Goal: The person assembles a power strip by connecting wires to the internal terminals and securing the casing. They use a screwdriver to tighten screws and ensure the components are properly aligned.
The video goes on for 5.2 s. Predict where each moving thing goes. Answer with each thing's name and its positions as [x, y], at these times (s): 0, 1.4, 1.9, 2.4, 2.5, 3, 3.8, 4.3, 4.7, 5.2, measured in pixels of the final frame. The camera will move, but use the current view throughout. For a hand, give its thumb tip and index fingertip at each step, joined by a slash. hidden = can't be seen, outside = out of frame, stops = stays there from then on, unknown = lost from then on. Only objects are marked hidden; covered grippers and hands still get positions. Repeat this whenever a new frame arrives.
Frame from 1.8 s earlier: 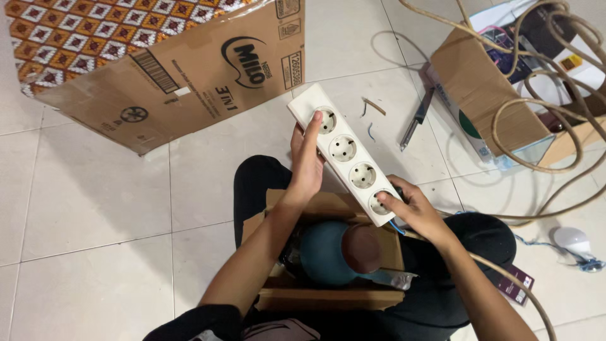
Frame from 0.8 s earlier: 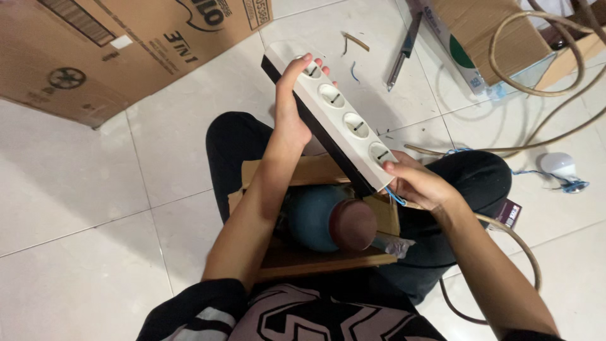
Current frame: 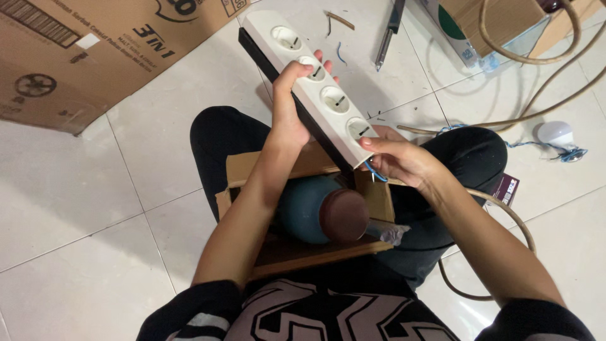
white four-socket power strip cover: [314, 87] [294, 79] [289, 95] [299, 92] [295, 91] [299, 104] [288, 101] [282, 95] [290, 94] [295, 102]
black power strip base: [305, 112] [321, 66] [305, 78] [319, 74] [318, 71] [316, 83] [302, 84] [298, 77] [304, 79] [312, 87]
beige power cable: [507, 208] [507, 200] [501, 201] [502, 210] [499, 216] [485, 219] [483, 208] [494, 205] [498, 208] [491, 210]
left hand: [306, 64]/[321, 50] [286, 78]/[307, 37] [296, 84]/[302, 66] [314, 97]/[320, 76] [311, 88]/[318, 72] [314, 94]/[309, 65] [287, 87]/[299, 69] [281, 81]/[288, 61] [280, 67]/[289, 56] [284, 66]/[293, 57]
right hand: [366, 142]/[356, 138] [341, 175]/[358, 136] [343, 172]/[367, 131] [356, 155]/[349, 127] [352, 136]/[337, 118] [352, 140]/[340, 111] [336, 163]/[357, 128] [339, 172]/[347, 129] [367, 125]/[338, 113] [365, 123]/[337, 120]

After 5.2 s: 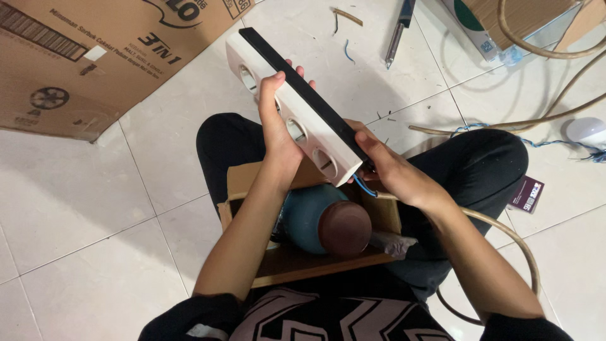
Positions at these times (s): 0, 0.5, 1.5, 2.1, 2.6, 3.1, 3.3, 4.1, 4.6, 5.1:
white four-socket power strip cover: [292, 114] [249, 85] [306, 125] [310, 125] [308, 127] [309, 126] [310, 128] [306, 127] [303, 95] [327, 87]
black power strip base: [308, 98] [325, 90] [331, 107] [337, 111] [334, 111] [334, 110] [335, 111] [333, 117] [324, 74] [304, 107]
beige power cable: [507, 230] [510, 234] [516, 240] [515, 236] [511, 235] [511, 236] [512, 237] [511, 236] [511, 243] [517, 265]
left hand: [277, 78]/[288, 65] [258, 67]/[207, 59] [286, 153]/[396, 116] [292, 154]/[382, 105] [288, 154]/[384, 107] [289, 156]/[387, 104] [290, 157]/[383, 105] [291, 155]/[351, 117] [303, 21]/outside [259, 59]/[315, 10]
right hand: [365, 134]/[338, 129] [391, 118]/[360, 137] [381, 122]/[353, 138] [376, 125]/[352, 142] [375, 123]/[351, 142] [375, 123]/[350, 140] [378, 123]/[350, 139] [385, 131]/[351, 136] [374, 164]/[366, 124] [399, 155]/[368, 143]

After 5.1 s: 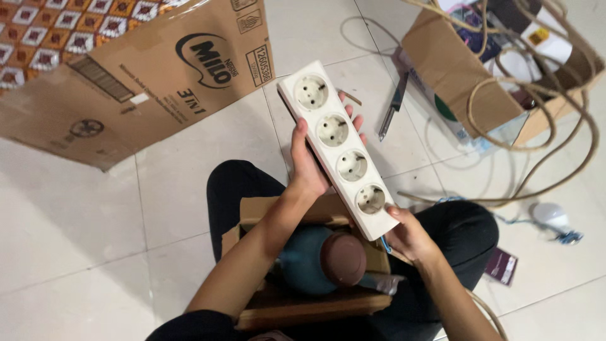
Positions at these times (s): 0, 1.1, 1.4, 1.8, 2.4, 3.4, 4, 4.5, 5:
white four-socket power strip cover: [338, 147] [319, 149] [347, 143] [335, 146] [318, 152] [321, 152] [322, 155] [320, 159] [318, 158]
black power strip base: [318, 159] [318, 169] [320, 166] [318, 164] [317, 168] [309, 172] [307, 168] [309, 175] [310, 177]
beige power cable: [485, 308] [441, 296] [429, 292] hidden hidden hidden hidden [391, 247] [444, 280]
left hand: [297, 120]/[338, 95] [283, 130]/[316, 120] [282, 129]/[317, 124] [275, 130]/[316, 122] [275, 133]/[312, 119] [276, 134]/[315, 121] [314, 139]/[327, 128] [305, 138]/[317, 130] [303, 138]/[319, 129]
right hand: [389, 206]/[363, 197] [336, 199]/[339, 156] [351, 194]/[359, 157] [346, 195]/[351, 153] [334, 196]/[333, 156] [331, 200]/[331, 163] [333, 199]/[338, 167] [348, 194]/[353, 157] [343, 213]/[351, 183]

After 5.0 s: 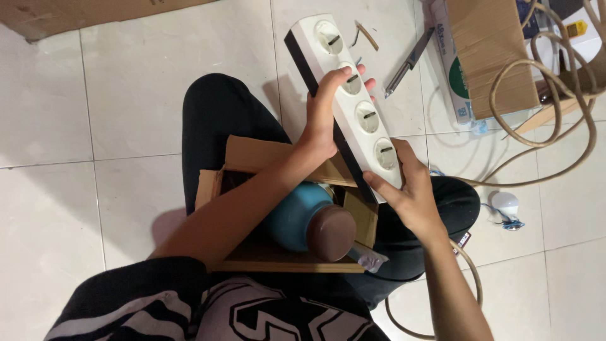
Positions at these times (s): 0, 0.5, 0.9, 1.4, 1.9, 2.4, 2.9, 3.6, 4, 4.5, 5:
white four-socket power strip cover: [350, 104] [353, 108] [372, 87] [367, 83] [363, 94] [388, 101] [405, 114] [411, 121] [414, 125] [407, 124] [401, 118]
black power strip base: [333, 125] [334, 130] [348, 96] [340, 88] [341, 99] [357, 88] [371, 98] [376, 113] [381, 117] [374, 113] [368, 102]
small black-handled screwdriver: hidden [401, 210] [397, 187] [456, 142] [451, 130] [444, 115] [544, 63] [525, 44] [517, 44] [542, 19] [537, 3]
beige power cable: [471, 265] [422, 217] [489, 261] [454, 227] [437, 225] [457, 233] [455, 243] [461, 248] [466, 254] [462, 253] [446, 248]
small casing screw: hidden hidden hidden hidden [376, 146] [426, 102] [484, 34] [465, 26] [464, 34] [420, 39] [409, 25]
left hand: [344, 73]/[355, 66] [335, 70]/[346, 72] [391, 123]/[394, 101] [379, 131]/[387, 100] [370, 102]/[374, 93] [371, 94]/[411, 119] [388, 115]/[427, 136] [403, 126]/[429, 136] [413, 130]/[430, 136] [394, 113]/[426, 132] [373, 98]/[421, 114]
right hand: [365, 176]/[380, 143] [407, 157]/[383, 164] [398, 158]/[379, 146] [459, 111]/[449, 119] [381, 154]/[380, 149] [426, 112]/[427, 105] [482, 43]/[504, 35] [463, 40]/[480, 16] [460, 44]/[476, 30] [479, 27]/outside outside

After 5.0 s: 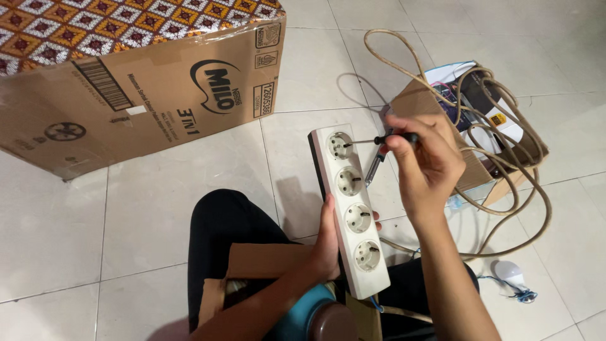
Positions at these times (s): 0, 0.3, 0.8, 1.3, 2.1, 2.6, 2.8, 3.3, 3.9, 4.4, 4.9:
black power strip base: [325, 197] [326, 196] [326, 197] [325, 197] [331, 205] stops
small black-handled screwdriver: [383, 140] [374, 143] [373, 142] [368, 139] [385, 146] [388, 151] [389, 157] [384, 154] [396, 154] stops
beige power cable: [412, 314] [411, 314] [411, 314] [420, 315] [445, 322] [444, 323] [444, 321] [450, 316] [459, 323] stops
left hand: [327, 194]/[367, 201] [328, 196]/[368, 203] [330, 196]/[367, 201] [330, 197]/[364, 200] [340, 203]/[370, 208] [342, 203]/[372, 209] [342, 203]/[372, 208] [344, 204]/[375, 216] [346, 207]/[376, 217] [347, 207]/[376, 217] [346, 208]/[372, 213]
right hand: [391, 137]/[391, 124] [380, 137]/[380, 127] [378, 136]/[379, 127] [381, 142]/[385, 131] [405, 144]/[412, 134] [407, 162]/[415, 147] [404, 168]/[421, 160] [415, 163]/[405, 151] [412, 163]/[419, 147] [400, 168]/[429, 160] [410, 166]/[424, 152]

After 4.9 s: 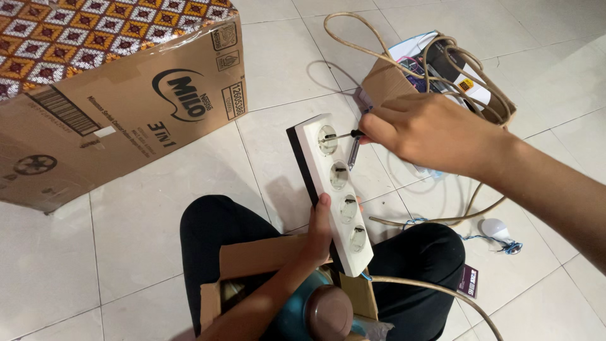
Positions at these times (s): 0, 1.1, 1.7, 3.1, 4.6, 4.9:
small black-handled screwdriver: [356, 134] [360, 136] [356, 141] [365, 144] [347, 140] [351, 147]
left hand: [323, 195]/[352, 195] [325, 195]/[353, 198] [326, 196]/[353, 198] [332, 204]/[354, 205] [326, 201]/[348, 203] [332, 206]/[349, 206]
right hand: [370, 143]/[381, 128] [373, 142]/[379, 128] [376, 145]/[377, 130] [372, 154]/[374, 139] [372, 146]/[365, 139] [362, 155]/[358, 144]

